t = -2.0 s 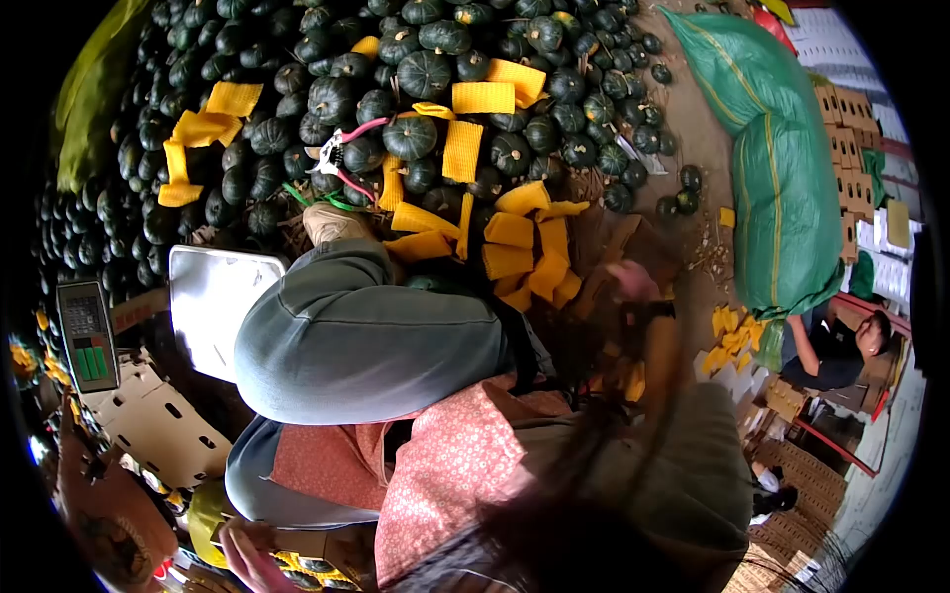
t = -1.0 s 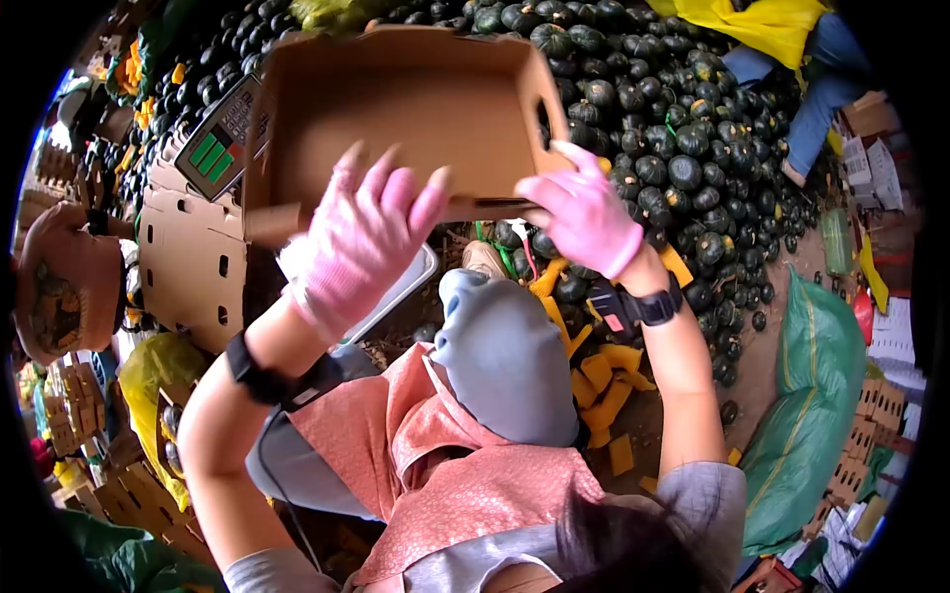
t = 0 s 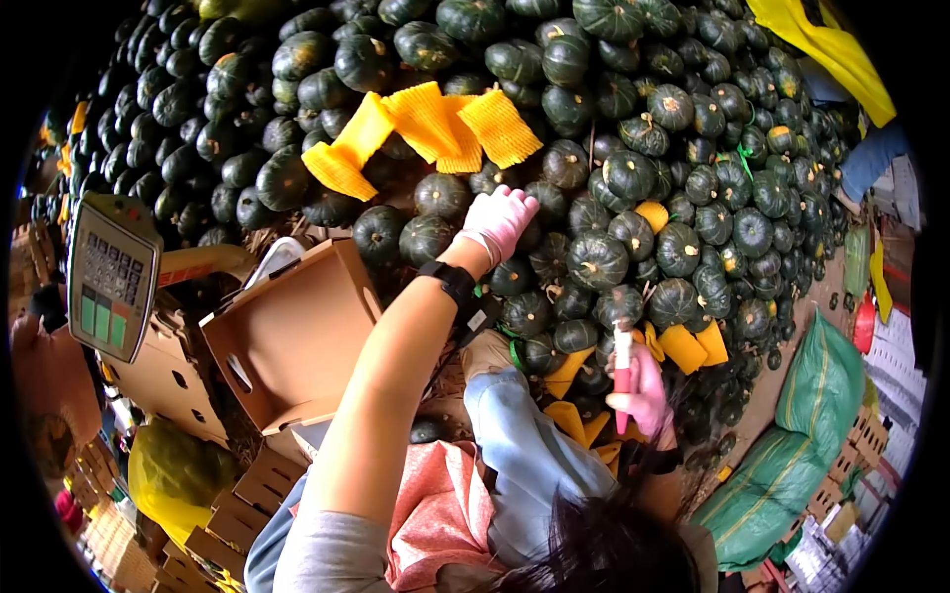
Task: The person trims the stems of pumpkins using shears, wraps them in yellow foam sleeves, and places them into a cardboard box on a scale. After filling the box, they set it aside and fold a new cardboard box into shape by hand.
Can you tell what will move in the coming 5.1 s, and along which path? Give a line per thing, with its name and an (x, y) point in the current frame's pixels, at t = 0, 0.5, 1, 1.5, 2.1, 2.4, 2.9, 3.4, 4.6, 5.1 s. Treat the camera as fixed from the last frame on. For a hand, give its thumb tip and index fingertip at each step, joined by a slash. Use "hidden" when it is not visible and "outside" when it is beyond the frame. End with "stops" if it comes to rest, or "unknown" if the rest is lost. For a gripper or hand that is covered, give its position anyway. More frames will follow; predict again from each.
open cardboard box: (294, 335) (294, 335) (294, 335) (294, 335) (294, 335) (294, 335) (294, 335) (312, 347) (290, 355) (290, 355)
pink-handled pruning shears: (622, 344) (555, 323) (551, 315) (545, 315) (402, 219) (478, 229) (427, 165) (560, 238) (690, 216) (691, 211)
dark green pumpkin: (515, 231) (462, 285) (478, 319) (449, 347) (307, 361) stops
dark green pumpkin: (426, 240) (426, 240) (426, 240) (426, 240) (421, 288) (418, 317) (317, 295) (313, 302) stops
yellow foam net sleeve: (422, 120) (422, 120) (422, 120) (422, 120) (487, 187) (493, 202) (501, 224) stops
left hand: (505, 232)/(525, 203) (401, 259)/(461, 226) (407, 290)/(483, 258) (410, 338)/(434, 287) (371, 327)/(333, 287) (413, 330)/(390, 283) (313, 304)/(288, 282) (378, 401)/(378, 377) (514, 153)/(510, 132) (491, 95)/(448, 81)
right hand: (609, 394)/(618, 341) (557, 375)/(583, 316) (573, 356)/(587, 284) (556, 325)/(570, 308) (410, 261)/(430, 217) (435, 305)/(432, 261) (430, 202)/(459, 174) (526, 273)/(534, 257) (649, 218)/(656, 202) (649, 212)/(659, 196)

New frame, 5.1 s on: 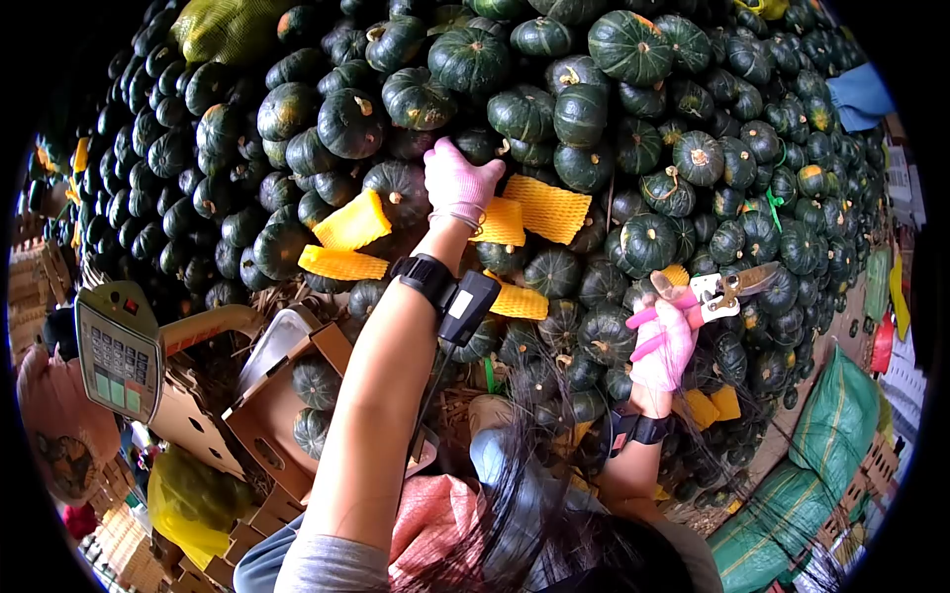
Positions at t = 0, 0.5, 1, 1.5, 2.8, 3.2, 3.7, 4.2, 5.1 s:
pink-handled pruning shears: (711, 296) (566, 327) (535, 424) (542, 354) (458, 133) (414, 325) (536, 204) (553, 283) (428, 509)
dark green pumpkin: (475, 148) (428, 298) (418, 435) (364, 439) (364, 420) stops
dark green pumpkin: hidden hidden hidden hidden hidden (354, 424) (286, 437) (275, 417) (275, 417)
left hand: (495, 152)/(447, 136) (408, 324)/(435, 252) (403, 477)/(381, 407) (368, 450)/(334, 426) (408, 358)/(362, 307) (268, 424)/(318, 388) (269, 444)/(247, 426) (309, 496)/(257, 478) (386, 462)/(406, 451)
right hand: (664, 298)/(678, 276) (533, 376)/(584, 317) (526, 451)/(553, 404) (530, 366)/(553, 343) (459, 162)/(481, 129) (406, 343)/(422, 289) (575, 214)/(565, 172) (524, 316)/(546, 265) (411, 503)/(392, 471)

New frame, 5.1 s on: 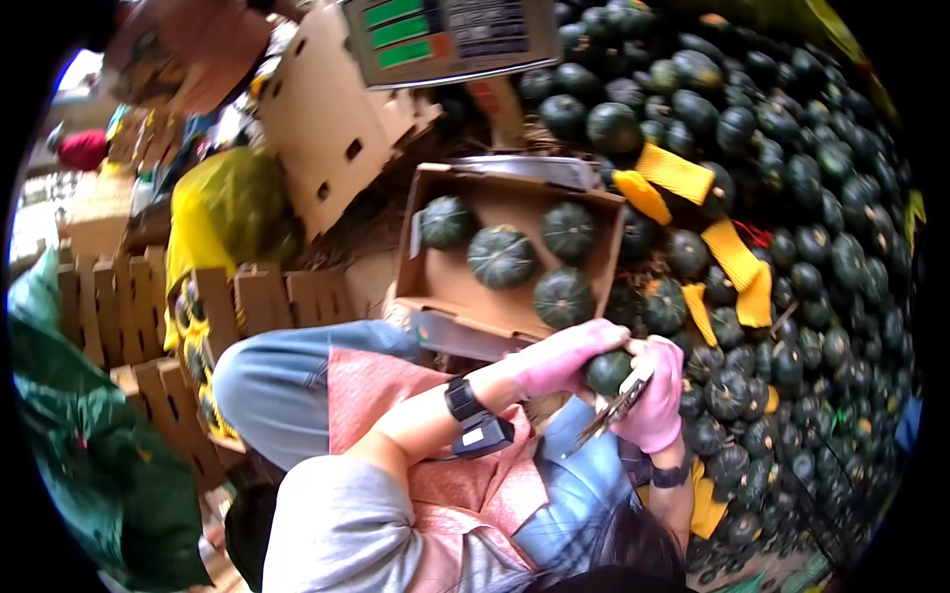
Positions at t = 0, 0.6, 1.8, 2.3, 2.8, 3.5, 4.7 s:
pink-handled pruning shears: (623, 400) (683, 381) (704, 412) (692, 383) (723, 377) (692, 365) (699, 320)
dark green pumpkin: (609, 372) (464, 279) hidden (446, 283) stops
dark green pumpkin: (686, 254) (686, 254) (686, 254) (686, 254) (686, 254) (651, 265) (526, 240)
left hand: (623, 338)/(631, 344) (482, 287)/(459, 248) unknown
right hand: (598, 387)/(637, 347) (640, 384)/(684, 347) (673, 404)/(700, 391) (674, 389)/(694, 381) (697, 379)/(714, 366) (674, 378)/(702, 360) (692, 328)/(717, 328)

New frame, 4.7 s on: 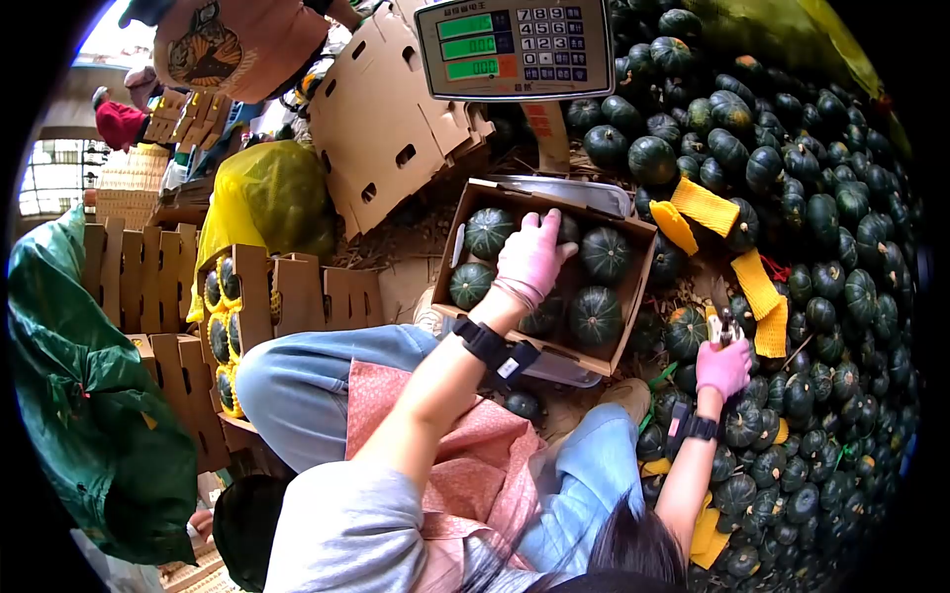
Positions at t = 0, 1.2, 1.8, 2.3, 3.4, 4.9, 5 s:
open cardboard box: (543, 276) (544, 271) (568, 255) stops
yellow foam net sleeve: (672, 227) (668, 215) (511, 253) (484, 244) (507, 255) (540, 247) (563, 230)
left hand: (566, 249)/(550, 209) (463, 236)/(446, 240) (489, 267)/(487, 259) (505, 273)/(501, 265) (491, 252)/(512, 257) (542, 237)/(555, 241) (555, 205)/(557, 207)
right hand: (716, 334)/(740, 334) (684, 237)/(695, 217) (540, 278)/(541, 256) (508, 259)/(511, 260) (562, 283)/(547, 254) (614, 237)/(597, 234) (614, 227)/(609, 229)

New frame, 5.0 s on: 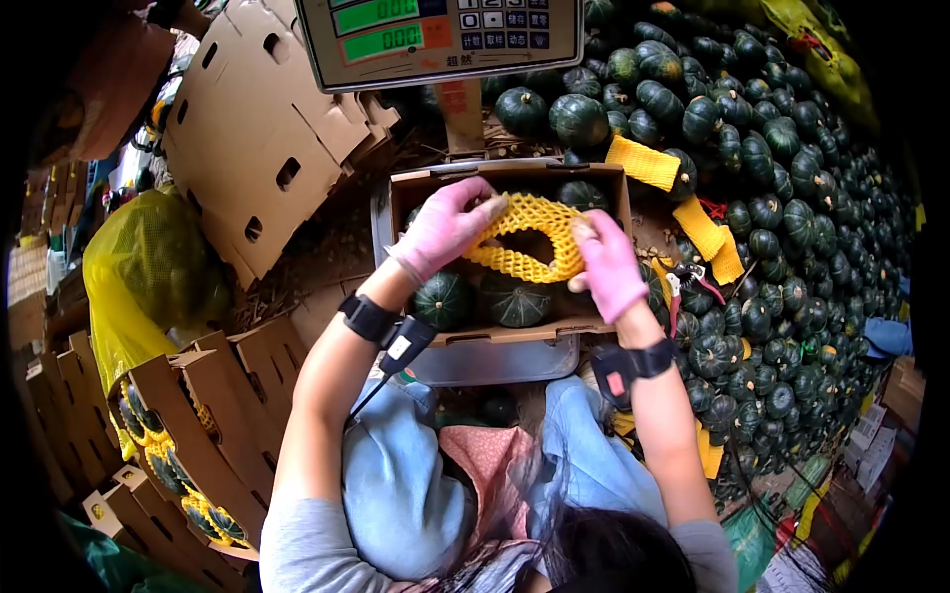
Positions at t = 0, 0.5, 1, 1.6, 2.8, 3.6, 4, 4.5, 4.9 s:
dark green pumpkin: (420, 221) (420, 221) (420, 221) (420, 221) (420, 221) (420, 221) (420, 221) (420, 221) (501, 244)
dark green pumpkin: (520, 222) (526, 303) (516, 292) (520, 236) hidden hidden hidden hidden hidden
yellow foam net sleeve: (527, 237) (525, 294) (515, 291) (523, 233) (520, 222) stops
yellow foam net sleeve: (643, 163) (643, 163) (643, 163) (643, 163) (612, 250) (551, 279) (552, 326) (548, 252) (499, 230)
left hand: (502, 203)/(500, 203) (513, 270)/(512, 262) (480, 240)/(476, 215) (497, 280)/(506, 199) (585, 285)/(585, 258) (540, 274)/(540, 244) (550, 344)/(552, 316) (533, 212)/(521, 203) (471, 207)/(473, 198)
right hand: (575, 216)/(565, 217) (556, 261)/(560, 251) (569, 244)/(580, 233) (574, 227)/(571, 206) (619, 288)/(595, 286) (555, 286)/(548, 255) (551, 295)/(557, 281) (591, 233)/(577, 225) (529, 206)/(535, 197)

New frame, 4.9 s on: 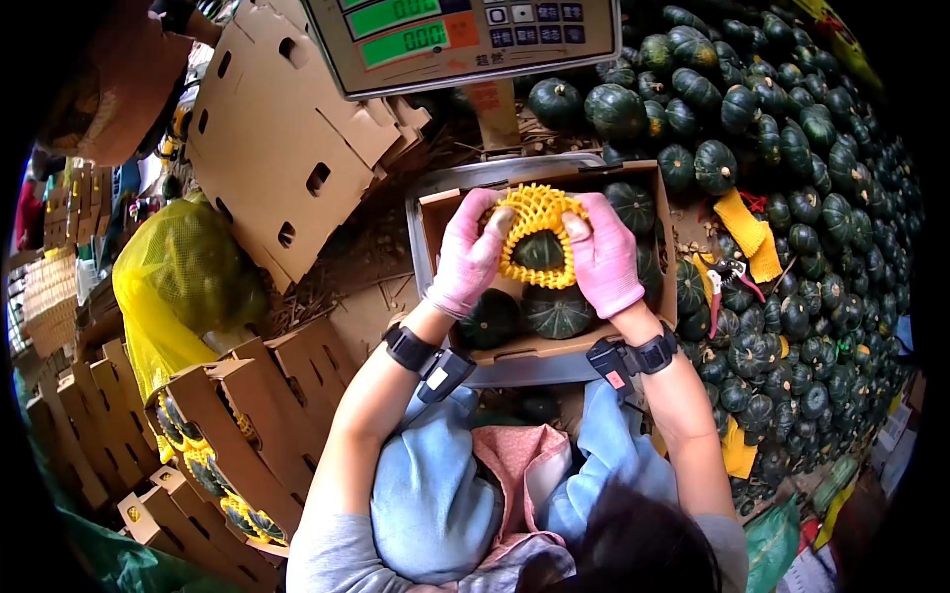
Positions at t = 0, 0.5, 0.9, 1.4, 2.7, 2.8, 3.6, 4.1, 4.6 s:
dark green pumpkin: (540, 249) (542, 242) (466, 260) (468, 237) stops
dark green pumpkin: (488, 319) (488, 319) (488, 319) (488, 319) (488, 319) (488, 319) (488, 319) (488, 319) (558, 232)
yellow foam net sleeve: (539, 234) (540, 240) (465, 263) (469, 238) stops
yellow foam net sleeve: (739, 221) (739, 221) (739, 221) (739, 221) (561, 231) (551, 235) (550, 345) (526, 241) (559, 223)
left hand: (508, 210)/(510, 199) (529, 234)/(511, 187) (459, 301)/(459, 206) (457, 264)/(472, 227) (558, 282)/(549, 261) (544, 270)/(540, 246) (534, 388)/(539, 366) (482, 226)/(483, 220) (512, 189)/(514, 186)
right hand: (569, 209)/(575, 198) (580, 230)/(577, 207) (520, 281)/(513, 250) (593, 264)/(573, 244) (573, 253)/(602, 223) (573, 256)/(591, 229) (586, 326)/(577, 314) (560, 224)/(557, 209) (587, 184)/(585, 184)

